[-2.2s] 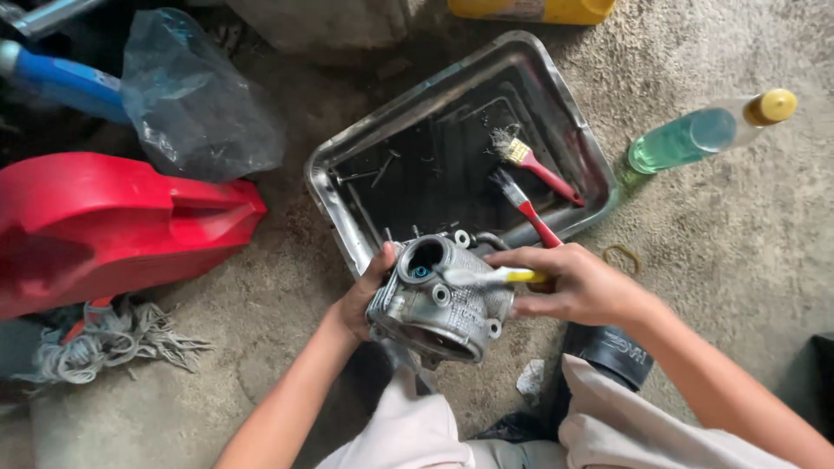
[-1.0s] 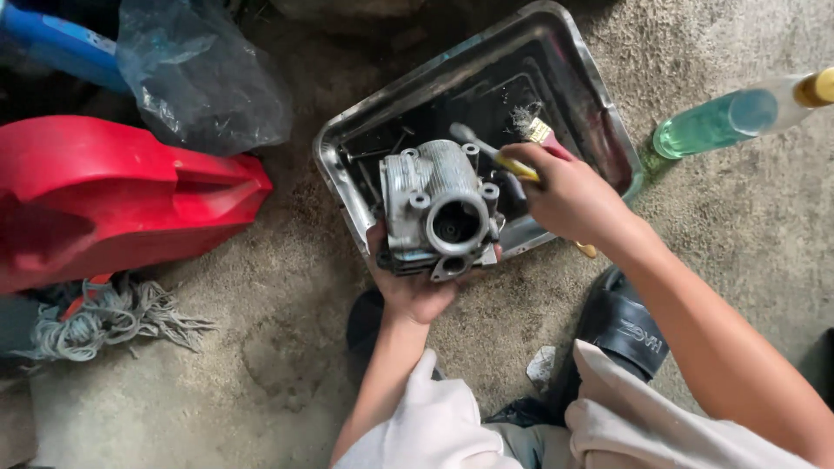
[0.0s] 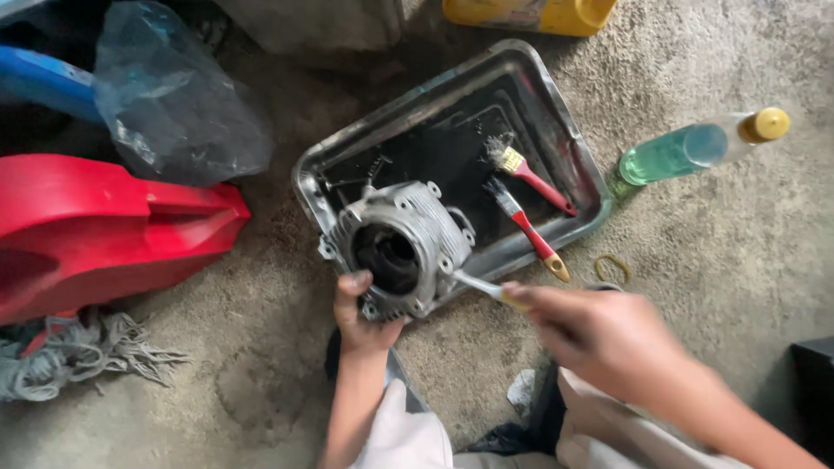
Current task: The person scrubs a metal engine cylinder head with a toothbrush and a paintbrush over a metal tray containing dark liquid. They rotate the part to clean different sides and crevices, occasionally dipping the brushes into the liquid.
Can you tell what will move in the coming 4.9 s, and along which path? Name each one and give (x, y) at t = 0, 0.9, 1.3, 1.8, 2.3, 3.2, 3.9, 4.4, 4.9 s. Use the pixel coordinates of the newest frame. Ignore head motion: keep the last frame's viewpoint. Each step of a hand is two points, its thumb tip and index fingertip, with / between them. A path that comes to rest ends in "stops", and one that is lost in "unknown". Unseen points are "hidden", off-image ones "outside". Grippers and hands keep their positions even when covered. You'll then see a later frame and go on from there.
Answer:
white and yellow toothbrush: (502, 293) (496, 257) (484, 242) (501, 243) (511, 263) (497, 310) (515, 314) (496, 309) (476, 308)
left hand: (365, 279)/(381, 236) (364, 252)/(381, 225) (376, 258)/(390, 235) (395, 256)/(407, 244) (398, 265)/(411, 244) (365, 276)/(373, 241) (374, 273)/(396, 240) (360, 273)/(388, 239) (367, 269)/(390, 226)
right hand: (547, 331)/(508, 292) (539, 294)/(513, 271) (509, 282)/(491, 249) (521, 280)/(496, 251) (528, 275)/(526, 270) (513, 336)/(514, 333) (532, 341)/(531, 335) (533, 337)/(528, 327) (494, 329)/(489, 310)

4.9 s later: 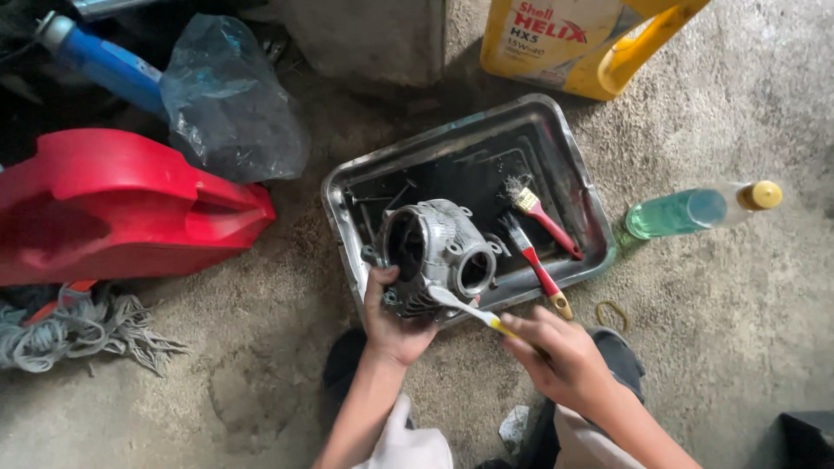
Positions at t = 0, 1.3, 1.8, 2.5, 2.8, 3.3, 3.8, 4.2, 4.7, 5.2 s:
metal engine cylinder head: (435, 257) (437, 253) (442, 251) (451, 249) (448, 250) (441, 259) (431, 288) (445, 262) (421, 218) (428, 218)
white and yellow toothbrush: (491, 319) (492, 309) (505, 307) (513, 277) (504, 265) (503, 225) (453, 245) (475, 220) (491, 278) (486, 276)
left hand: (396, 272)/(419, 238) (390, 266)/(425, 237) (399, 263)/(443, 235) (410, 262)/(460, 240) (412, 267)/(452, 242) (422, 290)/(482, 283) (439, 359)/(412, 320) (462, 304)/(453, 225) (450, 260)/(421, 189) (460, 256)/(427, 189)
right hand: (505, 342)/(503, 322) (519, 336)/(508, 319) (542, 339)/(524, 324) (502, 304)/(527, 280) (489, 289)/(497, 287) (483, 256)/(480, 240) (462, 280)/(456, 261) (472, 249)/(469, 219) (494, 288)/(486, 291) (493, 286)/(480, 305)

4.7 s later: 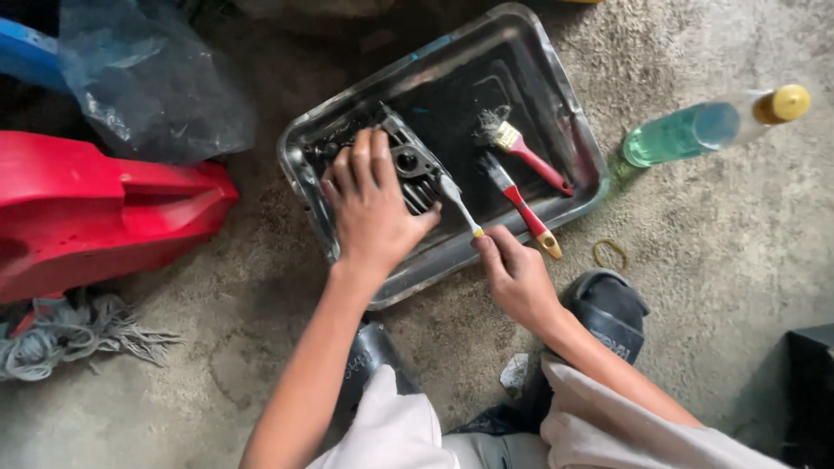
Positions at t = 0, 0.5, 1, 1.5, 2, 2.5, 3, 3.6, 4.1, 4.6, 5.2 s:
metal engine cylinder head: (388, 167) (396, 166) (395, 166) (397, 169) (402, 168) (401, 169) (400, 169) (402, 163) stops
white and yellow toothbrush: (476, 229) (470, 228) (465, 215) (455, 192) (486, 193) (484, 232) (478, 220) (486, 223) (495, 231) (481, 248) (490, 248)
left hand: (430, 211)/(382, 132) (440, 206)/(390, 131) (440, 204)/(385, 132) (439, 205)/(385, 138) (442, 210)/(389, 139) (443, 211)/(387, 138) (442, 215)/(394, 135) (442, 216)/(401, 132) stops
right hand: (479, 241)/(471, 244) (478, 240)/(465, 261) (466, 229)/(469, 252) (453, 212)/(451, 241) (492, 213)/(486, 188) (496, 255)/(486, 225) (485, 233)/(477, 213) (496, 231)/(484, 217) (501, 247)/(495, 233) (487, 264)/(480, 244) (496, 261)/(491, 240)

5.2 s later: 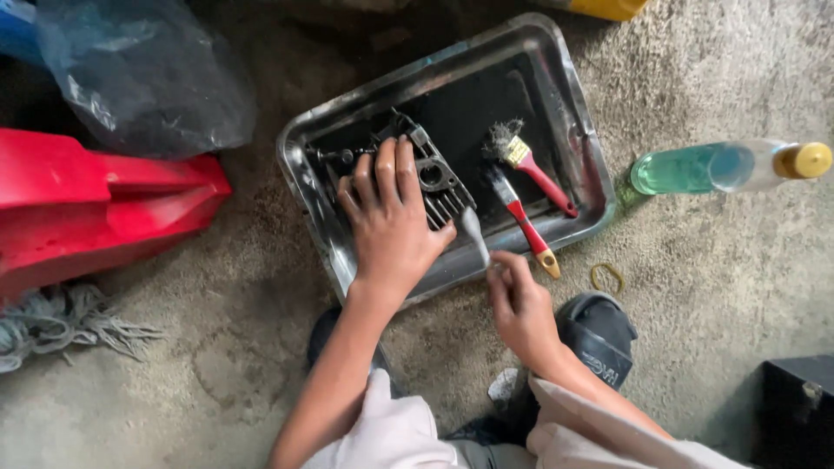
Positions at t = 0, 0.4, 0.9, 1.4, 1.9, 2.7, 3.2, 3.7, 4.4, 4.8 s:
white and yellow toothbrush: (489, 264) (490, 262) (500, 236) (500, 243) (475, 236) (496, 253) (458, 215) (451, 200) (499, 258) (488, 253)
left hand: (440, 226)/(407, 140) (443, 224)/(406, 139) (437, 229)/(407, 139) (433, 229)/(403, 138) (441, 234)/(407, 139) (444, 241)/(412, 137) (428, 245)/(413, 134) (432, 245)/(403, 125) (438, 245)/(401, 120) (446, 240)/(383, 158)
right hand: (493, 279)/(490, 257) (494, 275)/(488, 260) (499, 248)/(498, 237) (506, 257)/(506, 254) (478, 249)/(477, 250) (494, 264)/(497, 264) (458, 225)/(469, 234) (461, 209)/(475, 236) (497, 265)/(512, 301) (509, 284)/(486, 273)

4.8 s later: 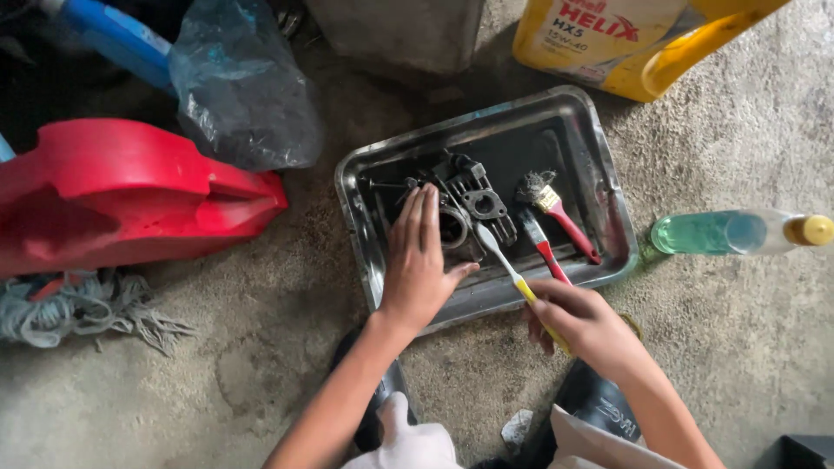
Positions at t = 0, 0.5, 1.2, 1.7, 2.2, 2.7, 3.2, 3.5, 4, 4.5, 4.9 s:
metal engine cylinder head: (459, 208) (453, 210) (451, 209) (459, 210) (462, 203) (459, 214) (460, 215) (464, 215) (476, 237) (472, 216) (477, 223)
white and yellow toothbrush: (517, 279) (505, 219) (491, 227) (490, 239) (474, 248) (513, 241) (503, 218) (511, 221) (528, 237) (520, 212) (524, 226)
left hand: (477, 268)/(436, 189) (474, 271)/(435, 189) (477, 271)/(433, 191) (482, 264)/(439, 191) (472, 257)/(431, 187) (484, 264)/(430, 188) (487, 266)/(439, 195) (486, 265)/(439, 193) (487, 266)/(441, 196) (500, 268)/(452, 193) (503, 284)/(467, 200)
right hand: (536, 306)/(514, 297) (523, 248)/(523, 241) (500, 254)/(496, 243) (500, 272)/(494, 248) (479, 287)/(479, 258) (537, 279)/(522, 246) (527, 252)/(514, 223) (542, 253)/(524, 223) (539, 260)/(535, 239) (544, 249)/(534, 229) (538, 258)/(538, 231)

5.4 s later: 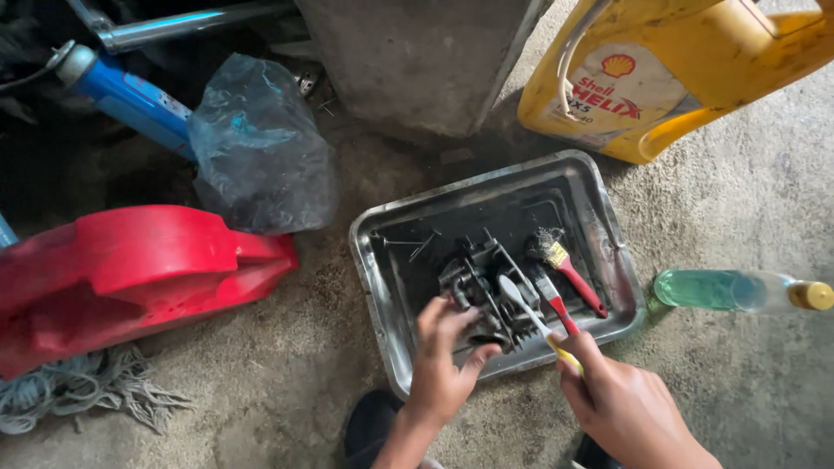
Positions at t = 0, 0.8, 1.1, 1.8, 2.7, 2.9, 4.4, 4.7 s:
metal engine cylinder head: (487, 297) (489, 310) (482, 300) (520, 307) (492, 301) (490, 312) (501, 322) (506, 322)
white and yellow toothbrush: (547, 334) (557, 378) (574, 371) (602, 344) (582, 340) (610, 344) (569, 339) (572, 334)
left hand: (498, 349)/(471, 310) (480, 354)/(474, 288) (457, 345)/(465, 285) (498, 316)/(550, 292) (447, 331)/(490, 278) (449, 344)/(489, 300) (461, 346)/(512, 322) (469, 338)/(522, 323)
right hand: (569, 374)/(563, 340) (571, 416)/(564, 387) (608, 421)/(585, 382) (645, 375)/(616, 354) (626, 367)/(603, 347) (659, 375)/(632, 354) (601, 383)/(571, 337) (591, 380)/(573, 333)

